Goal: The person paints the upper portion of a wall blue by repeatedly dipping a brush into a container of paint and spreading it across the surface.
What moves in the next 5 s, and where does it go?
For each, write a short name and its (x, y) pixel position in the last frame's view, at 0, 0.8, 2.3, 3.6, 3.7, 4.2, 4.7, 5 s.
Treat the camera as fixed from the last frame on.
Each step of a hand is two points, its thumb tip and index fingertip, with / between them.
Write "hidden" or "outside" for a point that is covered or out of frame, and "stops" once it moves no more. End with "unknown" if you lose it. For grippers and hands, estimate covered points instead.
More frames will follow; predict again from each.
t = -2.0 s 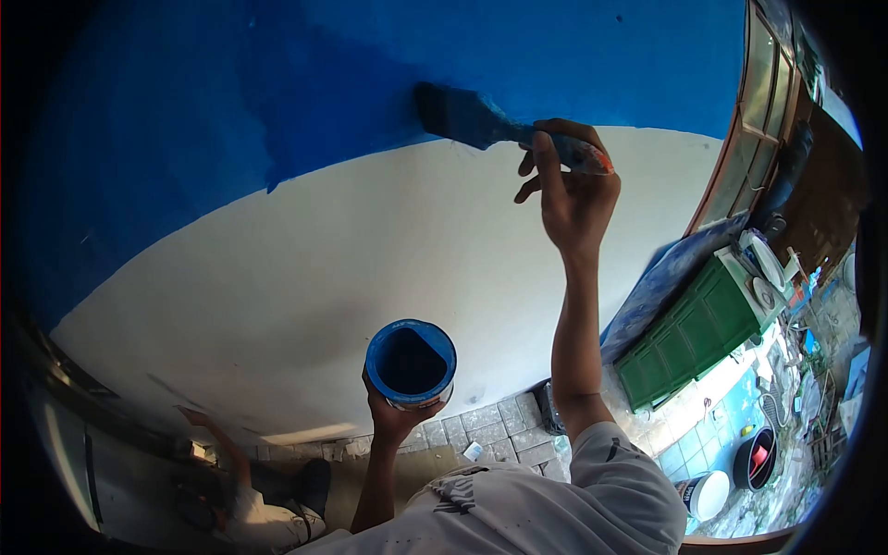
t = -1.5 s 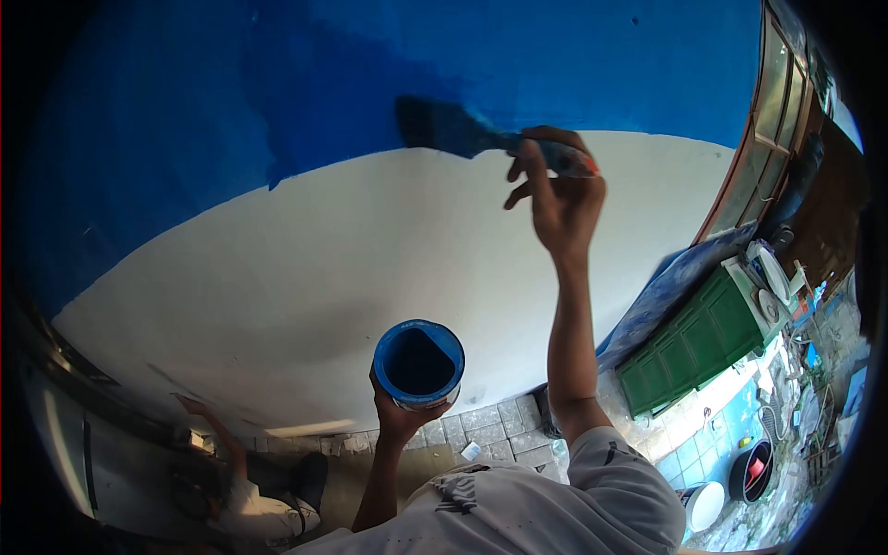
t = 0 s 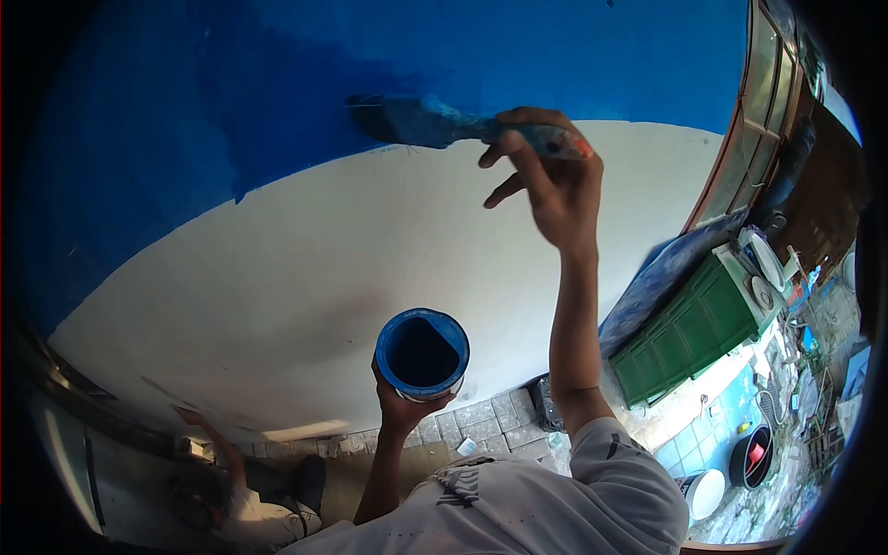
paintbrush with orange-tipped handle: (469, 129) (495, 123) (477, 119) (442, 124) (425, 127) (461, 125) (518, 123) (541, 129)
can of blue paint: (422, 354) (429, 349) (416, 356) (412, 363) (411, 363) (412, 366) (430, 360) (441, 361)
left hand: (452, 397)/(392, 348) (457, 390)/(398, 342) (449, 397)/(386, 350) (445, 404)/(379, 357) (444, 405)/(379, 357) (446, 406)/(382, 361) (461, 402)/(406, 355) (472, 404)/(413, 355)
right hand: (508, 131)/(502, 116) (542, 136)/(533, 116) (519, 110)/(514, 100) (478, 111)/(478, 109) (463, 113)/(462, 110) (502, 114)/(502, 110) (556, 122)/(551, 116) (585, 130)/(578, 122)

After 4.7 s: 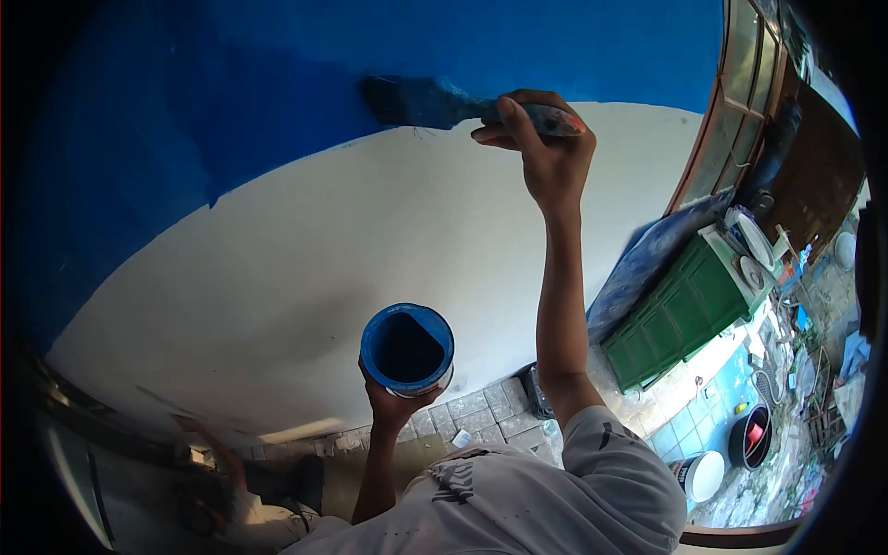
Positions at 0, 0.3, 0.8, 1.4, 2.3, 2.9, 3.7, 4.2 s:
paintbrush with orange-tipped handle: (469, 108) (493, 112) (469, 105) (465, 106) (475, 113) (513, 108) (481, 111) (509, 112)
can of blue paint: (407, 350) (418, 351) (415, 348) (416, 346) (435, 343) (435, 343) (443, 345) (434, 347)
left hand: (440, 390)/(383, 346) (451, 392)/(390, 346) (449, 390)/(385, 344) (450, 387)/(387, 341) (466, 386)/(408, 338) (470, 384)/(409, 339) (475, 386)/(412, 339) (467, 389)/(404, 343)
right hand: (506, 103)/(503, 99) (537, 110)/(532, 103) (508, 124)/(507, 112) (502, 118)/(503, 110) (503, 134)/(507, 125) (537, 129)/(543, 122) (505, 131)/(511, 122) (531, 136)/(536, 129)

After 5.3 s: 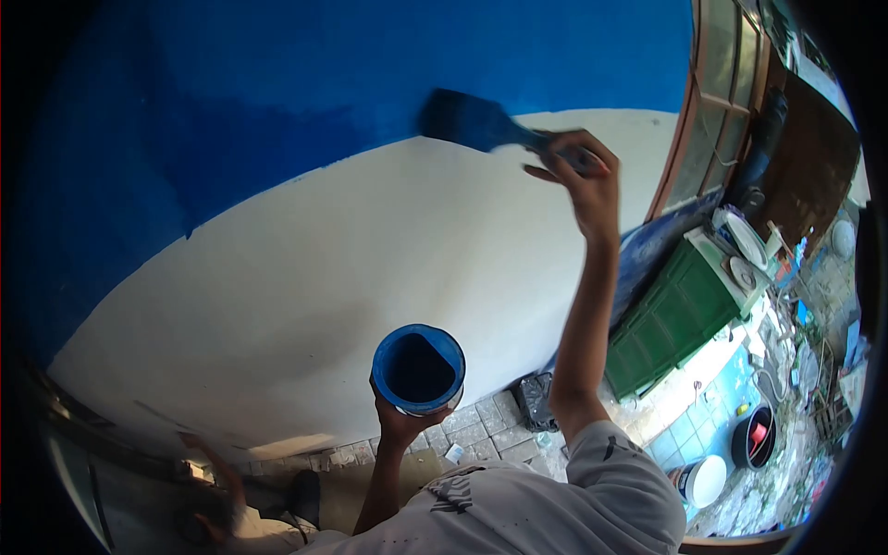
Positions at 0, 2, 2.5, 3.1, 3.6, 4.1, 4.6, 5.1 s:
paintbrush with orange-tipped handle: (511, 133) hidden (97, 159) (111, 202) (190, 171) (167, 202) (96, 277) (146, 215)
can of blue paint: (418, 369) (317, 389) (301, 398) (283, 407) (287, 410) (282, 422) (269, 430) (272, 423)
left hand: (449, 412)/(396, 365) (352, 420)/(289, 387) unknown

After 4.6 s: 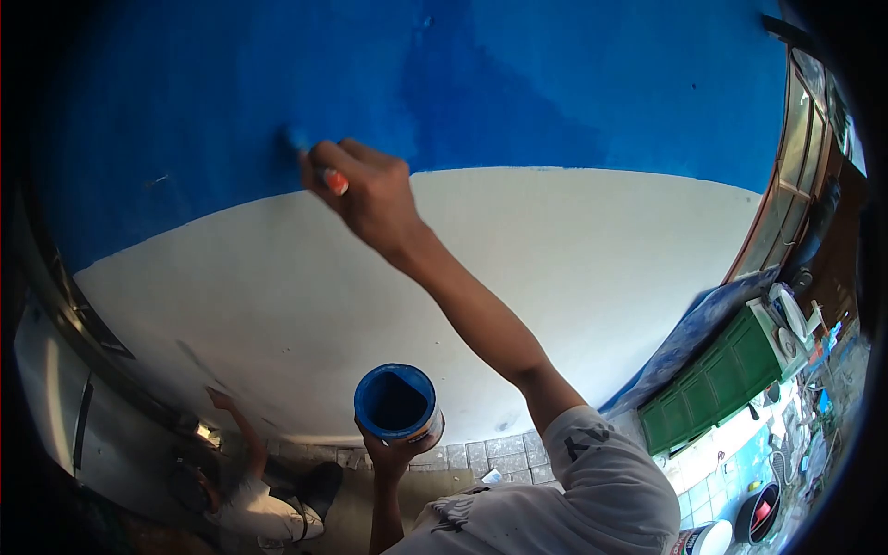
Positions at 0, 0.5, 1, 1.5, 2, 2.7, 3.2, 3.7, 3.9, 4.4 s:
paintbrush with orange-tipped handle: (311, 155) (493, 123) (495, 129) (418, 113) (461, 128) (513, 139) (610, 139) (730, 191) (692, 174) (749, 196)
can of blue paint: (398, 407) (406, 399) (416, 399) (420, 399) (420, 400) (428, 405) (455, 405) (489, 391) (508, 385) (534, 374)
left hand: (432, 438)/(376, 401) (439, 435)/(378, 391) (445, 439)/(389, 391) (448, 439)/(394, 393) (449, 439)/(399, 392) (453, 442)/(408, 396) (482, 444)/(440, 392) (510, 429)/(472, 382) (525, 423)/(491, 374) (551, 412)/(522, 363)
right hand: (319, 166)/(322, 162) (507, 116)/(510, 131) (531, 113)/(524, 126) (434, 99)/(434, 106) (461, 151)/(461, 152) (526, 142)/(530, 148) (597, 158)/(601, 151) (731, 191)/(728, 195) (684, 184)/(687, 184) (764, 201)/(756, 201)

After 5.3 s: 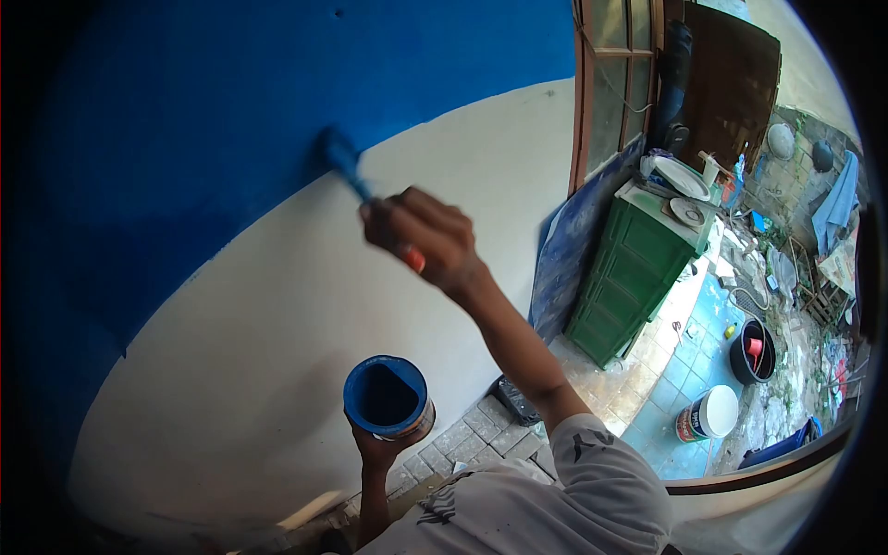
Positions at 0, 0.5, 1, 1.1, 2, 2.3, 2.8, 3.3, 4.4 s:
paintbrush with orange-tipped handle: (364, 191) (415, 345) (378, 381) (381, 381) (383, 386) (401, 370) (397, 379) (416, 359) (433, 353)
can of blue paint: (388, 398) (391, 372) (385, 373) (384, 375) (379, 388) (378, 388) (385, 382) (383, 380) (373, 383)
left hand: (421, 432)/(368, 395) (417, 408)/(347, 365) (415, 407)/(345, 365) (414, 408)/(342, 367) (409, 411)/(336, 382) (407, 414)/(328, 383) (412, 410)/(338, 377) (413, 415)/(335, 377) (409, 418)/(331, 382)
right hand: (371, 211)/(380, 208) (413, 334)/(420, 333) (371, 393)/(373, 383) (376, 394)/(375, 383) (376, 385)/(389, 384) (390, 366)/(397, 364) (383, 387)/(388, 380) (425, 332)/(428, 342) (448, 330)/(446, 337)

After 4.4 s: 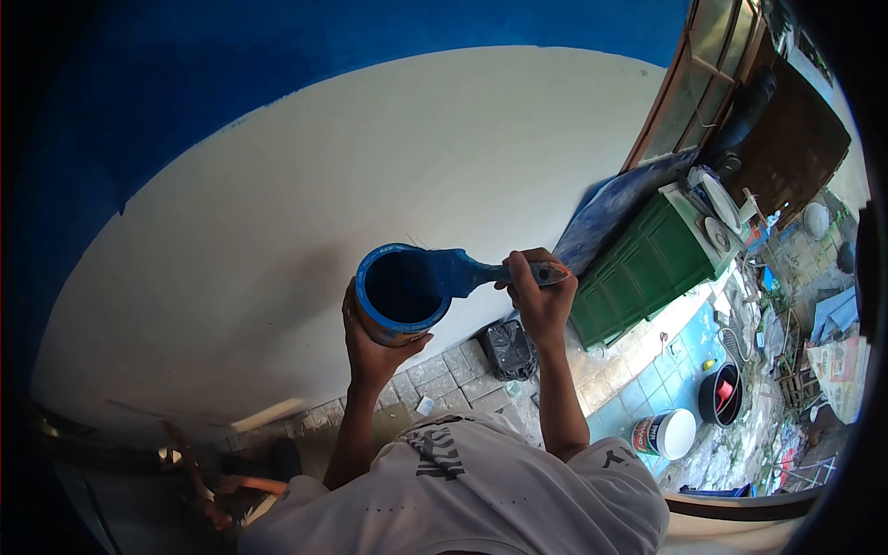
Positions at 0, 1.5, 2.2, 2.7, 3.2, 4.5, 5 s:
paintbrush with orange-tipped handle: (488, 273) (404, 17) (448, 49) (594, 61) (485, 69) (480, 66) (600, 77)
can of blue paint: (402, 291) (372, 269) (396, 288) (401, 291) (410, 294) (389, 310) (397, 309)
left hand: (429, 338)/(357, 280) (412, 311)/(337, 253) (427, 327)/(368, 273) (432, 332)/(372, 276) (442, 337)/(380, 277) (418, 344)/(359, 303) (429, 343)/(363, 303)
right hand: (514, 253)/(506, 260) outside/(446, 6) (447, 80)/(450, 74) (612, 61)/(603, 65) (512, 68)/(502, 70) (479, 87)/(484, 96) (596, 82)/(602, 85)

